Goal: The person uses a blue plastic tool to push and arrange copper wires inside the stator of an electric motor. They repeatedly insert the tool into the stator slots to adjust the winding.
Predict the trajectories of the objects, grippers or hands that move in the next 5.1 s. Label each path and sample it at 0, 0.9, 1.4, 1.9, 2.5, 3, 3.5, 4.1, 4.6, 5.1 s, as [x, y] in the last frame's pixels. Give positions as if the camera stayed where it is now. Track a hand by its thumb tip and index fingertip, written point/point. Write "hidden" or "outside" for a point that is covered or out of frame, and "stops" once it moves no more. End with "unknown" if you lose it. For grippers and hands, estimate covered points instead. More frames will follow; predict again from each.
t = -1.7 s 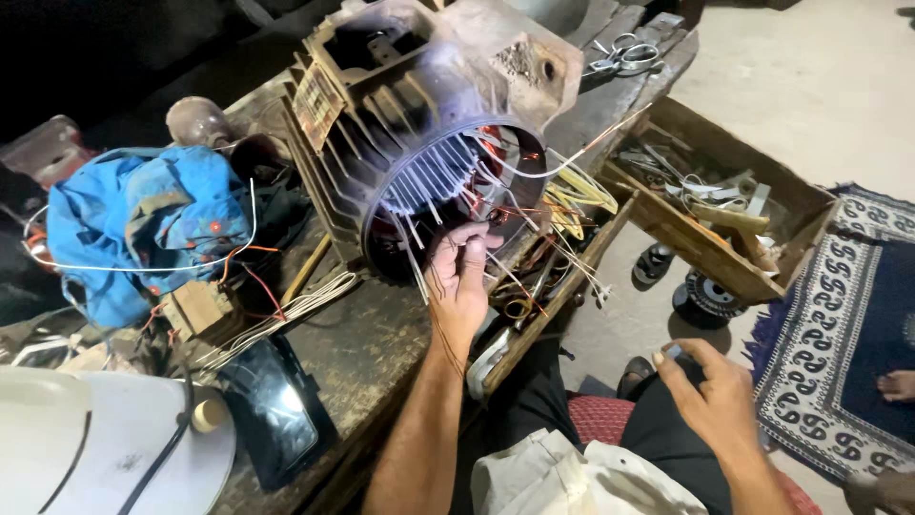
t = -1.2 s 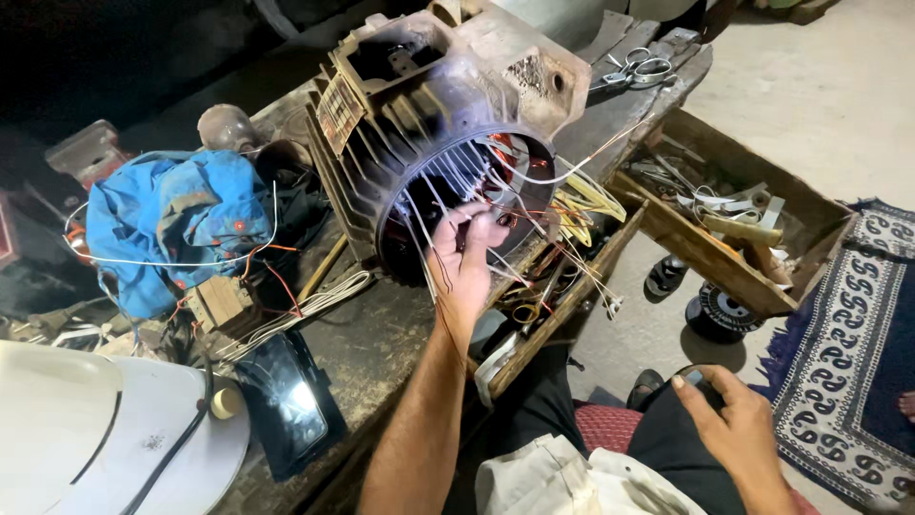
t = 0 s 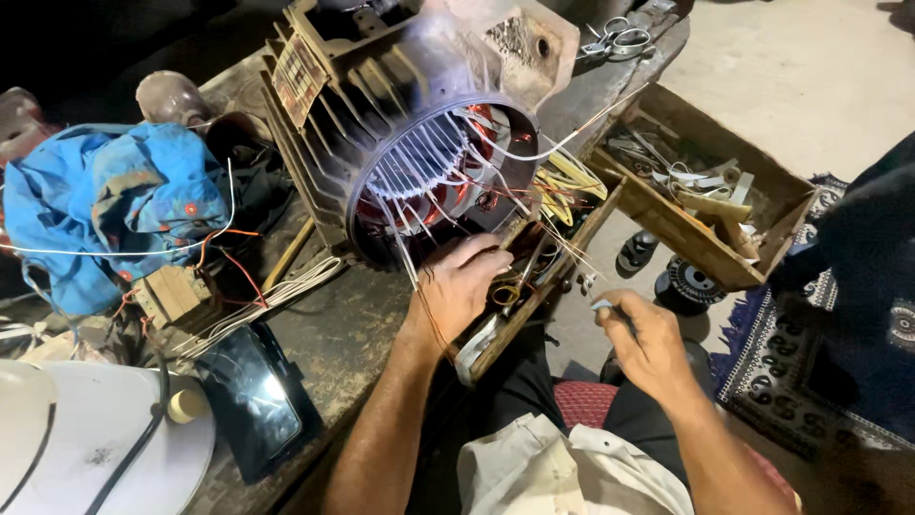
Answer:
flat blue blade tool: [618, 316] [643, 281] [649, 188] [557, 296] [559, 353] [608, 334] [658, 210] [546, 351] [569, 352] [543, 337]
right hand: [608, 315]/[602, 305] [589, 268]/[591, 272] [530, 281]/[530, 265] [528, 287]/[532, 280] [544, 282]/[536, 297] [600, 272]/[595, 285] [523, 278]/[538, 266] [530, 282]/[525, 301] [576, 287]/[567, 308] [551, 261]/[544, 284]

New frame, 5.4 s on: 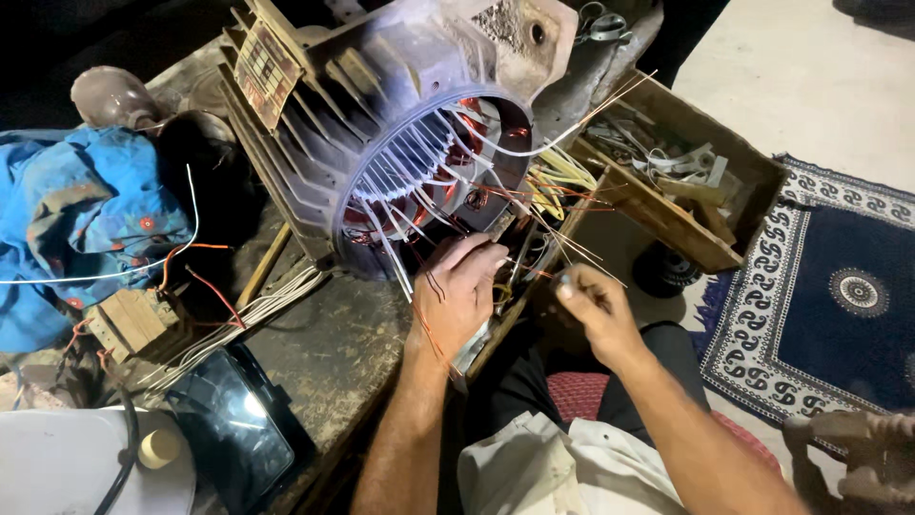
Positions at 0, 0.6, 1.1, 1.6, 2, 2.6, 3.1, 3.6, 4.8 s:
flat blue blade tool: [598, 303] [612, 292] [614, 239] [597, 285] [606, 334] [606, 348] [604, 339] [633, 351] [619, 355]
right hand: [564, 286]/[562, 292] [577, 279]/[575, 287] [533, 293]/[546, 281] [573, 291]/[563, 267] [533, 272]/[527, 271] [530, 286]/[508, 273] [520, 276]/[508, 275] [551, 280]/[536, 273] [525, 286]/[517, 288]

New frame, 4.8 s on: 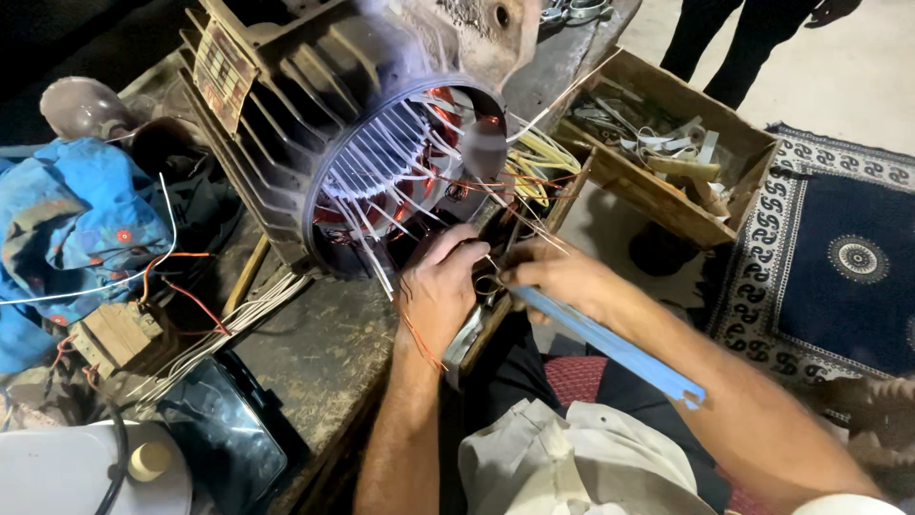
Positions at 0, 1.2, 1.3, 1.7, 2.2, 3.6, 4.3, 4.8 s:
flat blue blade tool: [606, 342] [616, 365] [611, 371] hidden hidden hidden [650, 324] hidden
left hand: [463, 263]/[481, 246] [480, 244]/[481, 231] [481, 241]/[479, 229] [484, 243]/[481, 233] [484, 247]/[481, 238] [476, 253]/[480, 236] [475, 251]/[477, 243] [471, 247]/[469, 231]
right hand: [509, 278]/[502, 280] [560, 290]/[553, 249] [535, 281]/[529, 237] [518, 260]/[513, 240] [541, 264]/[540, 235] [515, 270]/[506, 240] [580, 258]/[574, 237] [505, 263]/[494, 228]

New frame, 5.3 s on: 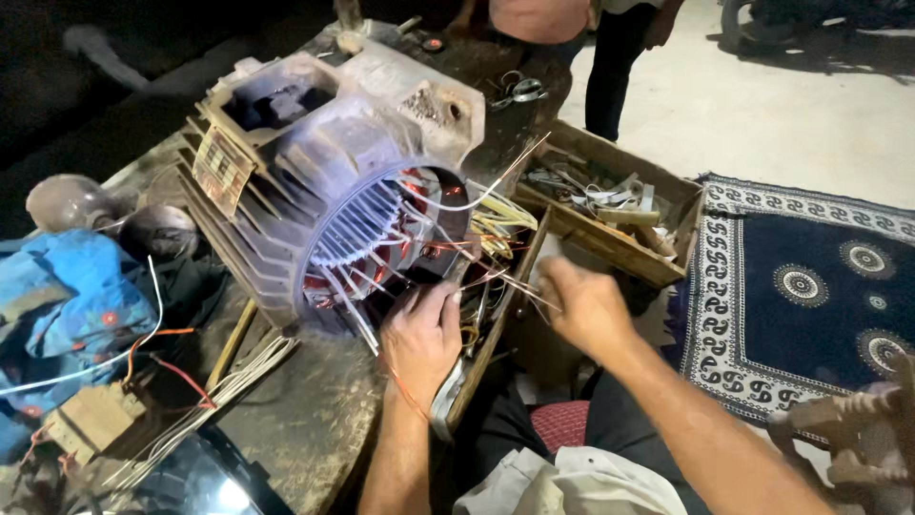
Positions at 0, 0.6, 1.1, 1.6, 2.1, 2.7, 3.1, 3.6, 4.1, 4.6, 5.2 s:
flat blue blade tool: hidden [528, 315] [506, 304] [573, 259] [550, 330] [530, 387] [484, 381] [584, 272] [592, 267] [494, 374] hidden
left hand: [454, 295]/[453, 285] [451, 299]/[452, 289] [441, 309]/[452, 291] [444, 309]/[455, 295] [441, 313]/[454, 293] [446, 306]/[455, 290] [448, 304]/[455, 292] [449, 309]/[458, 293] [451, 300]/[455, 293] [449, 299]/[452, 290] [444, 290]/[444, 283]
right hand: [545, 284]/[545, 266] [497, 315]/[493, 316] [477, 305]/[489, 310] [482, 323]/[502, 299] [520, 334]/[539, 331] [521, 319]/[519, 342] [472, 292]/[472, 322] [497, 321]/[518, 296] [517, 336]/[534, 322] [474, 295]/[470, 315] [513, 311]/[486, 276]

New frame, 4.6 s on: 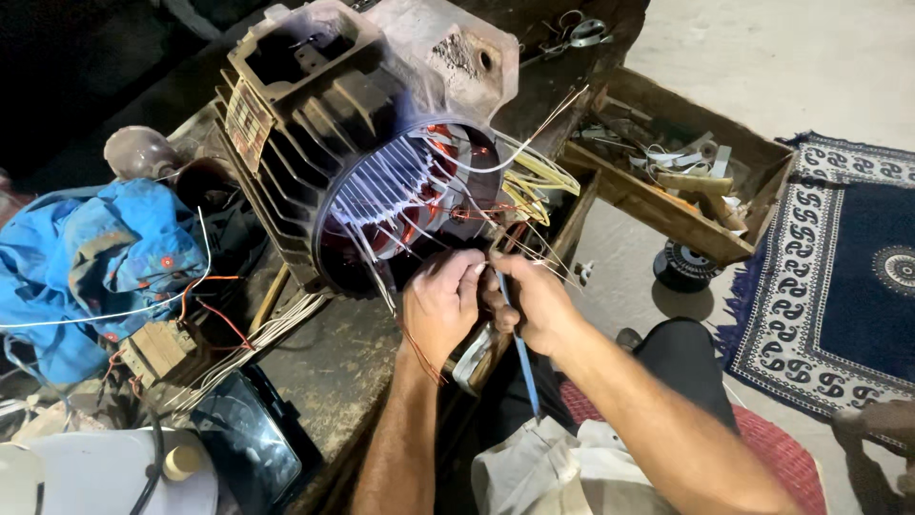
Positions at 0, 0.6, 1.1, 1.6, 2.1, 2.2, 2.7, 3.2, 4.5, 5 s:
flat blue blade tool: [519, 343] hidden hidden [534, 287] [646, 327] [637, 300] [618, 319] [614, 322] [582, 285] [666, 341]
long white-sleeved copper lead wire: [442, 246] [438, 247] [436, 248] [435, 247] [437, 250] [426, 244] [425, 258] [445, 256] [455, 259] [453, 260]
left hand: [474, 265]/[478, 257] [470, 256]/[471, 249] [472, 263]/[475, 253] [471, 268]/[477, 257] [484, 270]/[474, 256] [467, 262]/[454, 255] [404, 273]/[417, 258] [446, 281]/[453, 267] [458, 288]/[470, 270] [481, 276]/[478, 261]
right hand: [505, 262]/[498, 282] [542, 282]/[515, 244] [537, 265]/[533, 249] [493, 273]/[498, 284] [618, 255]/[610, 265] [605, 285]/[600, 294] [588, 311]/[586, 319] [587, 316]/[586, 324] [472, 297]/[485, 285] [562, 339]/[577, 335]

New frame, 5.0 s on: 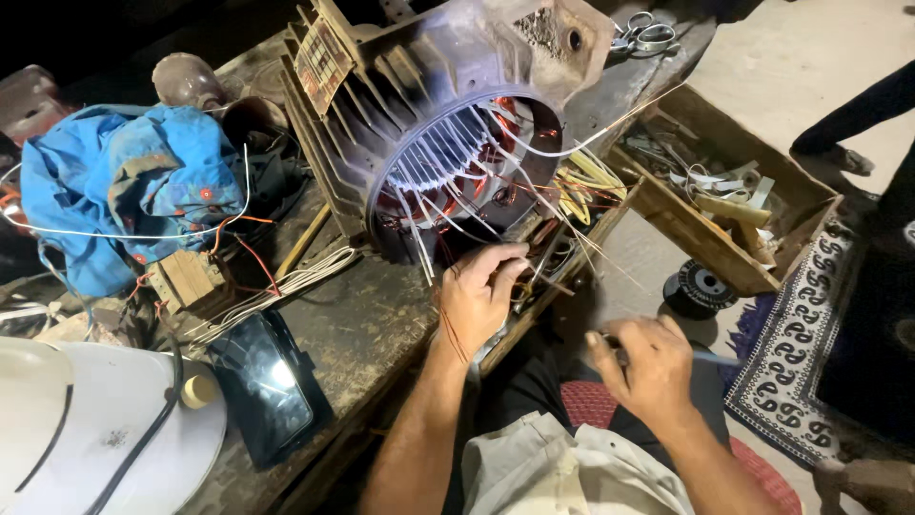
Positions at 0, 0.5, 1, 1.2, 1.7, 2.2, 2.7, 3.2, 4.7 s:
flat blue blade tool: [698, 356] [698, 413] [611, 360] [576, 340] [535, 289] [644, 310] [611, 241] [562, 331] [648, 279]
long white-sleeved copper lead wire: [499, 239] [507, 206] [511, 235] stops
left hand: [522, 260]/[522, 245] [541, 227]/[541, 204] [482, 274]/[495, 247] [483, 270]/[493, 252] [471, 270]/[485, 249] [463, 281]/[493, 255] [468, 280]/[484, 261] [464, 282]/[494, 250] [472, 277]/[490, 259]
right hand: [590, 337]/[606, 335] [617, 367]/[618, 359] [597, 353]/[590, 338] [564, 339]/[553, 328] [485, 272]/[494, 269] [565, 307]/[576, 296] [500, 296]/[511, 277] [527, 323]/[536, 319] [529, 294]/[548, 260]

